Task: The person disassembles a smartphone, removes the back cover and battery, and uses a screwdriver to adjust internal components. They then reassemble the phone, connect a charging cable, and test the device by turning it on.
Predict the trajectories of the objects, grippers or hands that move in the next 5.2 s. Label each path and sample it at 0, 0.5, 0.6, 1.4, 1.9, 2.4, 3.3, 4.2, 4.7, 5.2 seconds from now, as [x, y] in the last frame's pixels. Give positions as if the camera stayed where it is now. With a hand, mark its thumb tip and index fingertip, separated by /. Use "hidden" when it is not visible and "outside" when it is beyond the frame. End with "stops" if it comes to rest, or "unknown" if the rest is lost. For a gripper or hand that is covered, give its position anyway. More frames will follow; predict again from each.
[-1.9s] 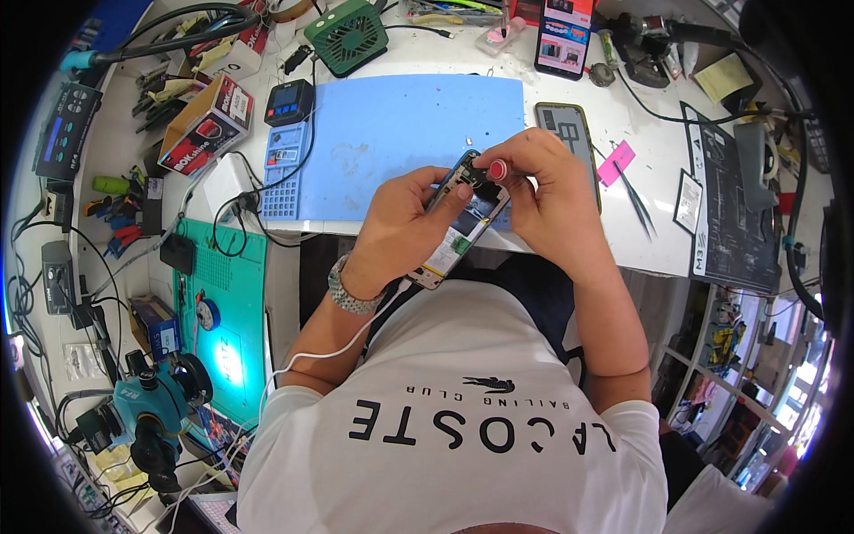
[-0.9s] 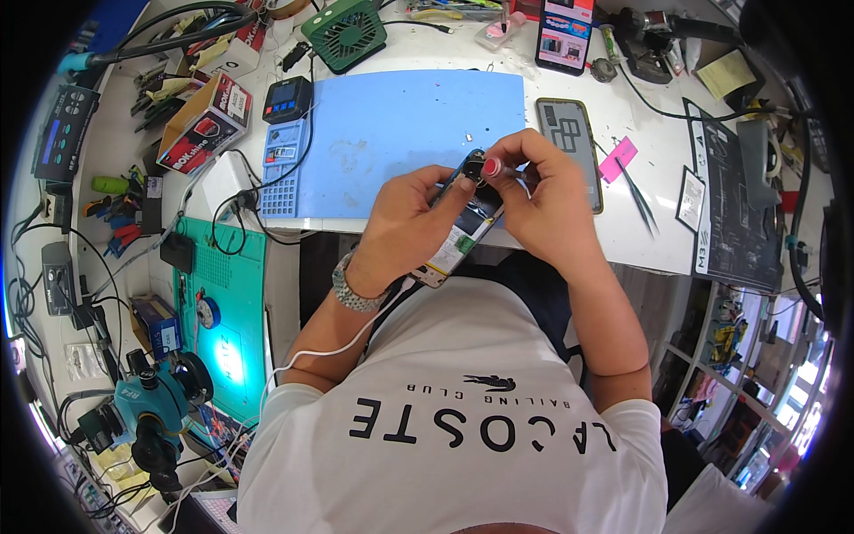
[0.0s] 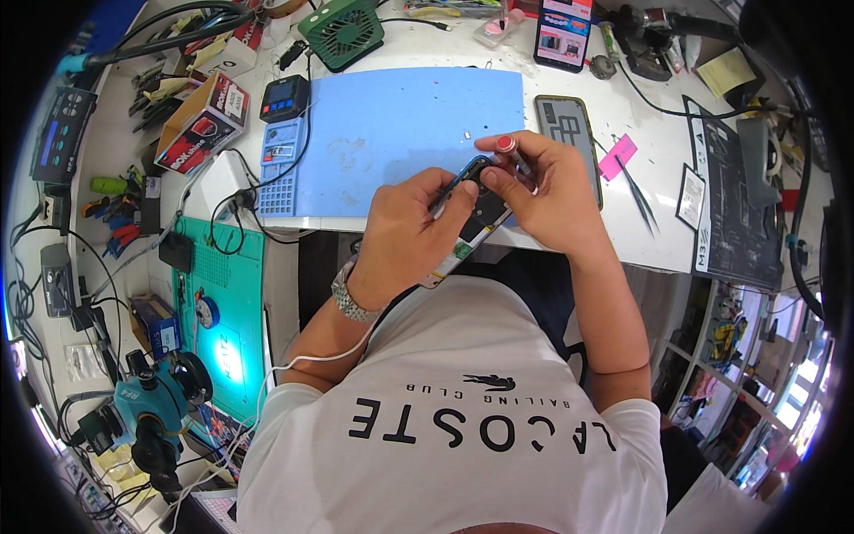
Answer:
precision screwdriver with red cap: [519, 162] [505, 164] [505, 165] [490, 158] [616, 122] [552, 116] [510, 149] [515, 141] [525, 135] [527, 138]
white charging cable: [322, 359] [324, 362] [324, 362] [332, 357] [335, 344] stops
left hand: [470, 187]/[461, 195] [473, 199]/[459, 205] [470, 199]/[459, 203] [449, 191]/[449, 197] [454, 173]/[459, 185] [458, 175]/[462, 187] stops
right hand: [486, 179]/[487, 160] [481, 181]/[481, 170] [480, 180]/[480, 171] [478, 170]/[482, 156] [596, 112]/[591, 96] [559, 124]/[541, 90] [488, 162]/[507, 109] [510, 156]/[511, 106] [506, 139]/[556, 104] [505, 143]/[555, 109]

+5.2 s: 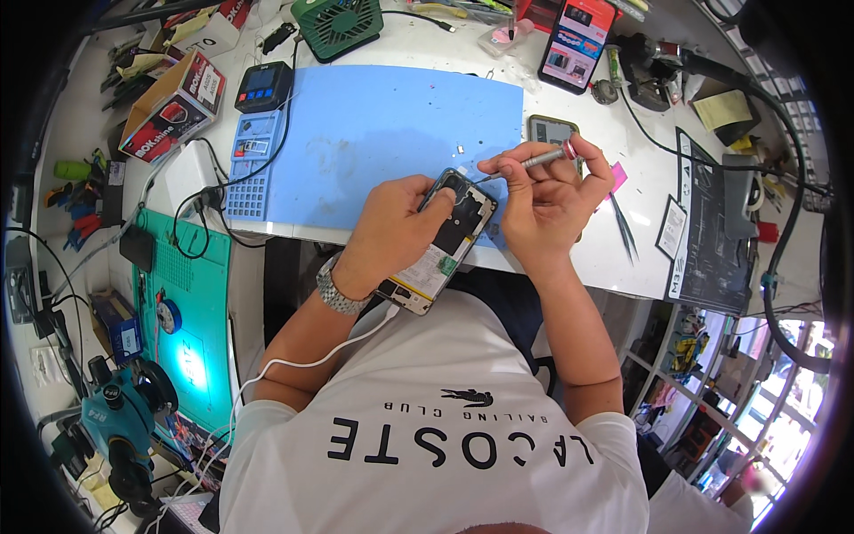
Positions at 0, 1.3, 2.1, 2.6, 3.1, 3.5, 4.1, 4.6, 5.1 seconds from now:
precision screwdriver with red cap: [528, 163] [497, 170] [523, 159] [579, 128] [561, 124] [477, 152] [470, 160] [481, 134] [478, 132]
right hand: [503, 165]/[563, 137] [500, 171]/[513, 156] [520, 171]/[528, 118] [573, 143]/[579, 101] [565, 139]/[561, 99] [472, 164]/[472, 126] [470, 174]/[464, 130] [465, 164]/[470, 135] [462, 164]/[469, 139]

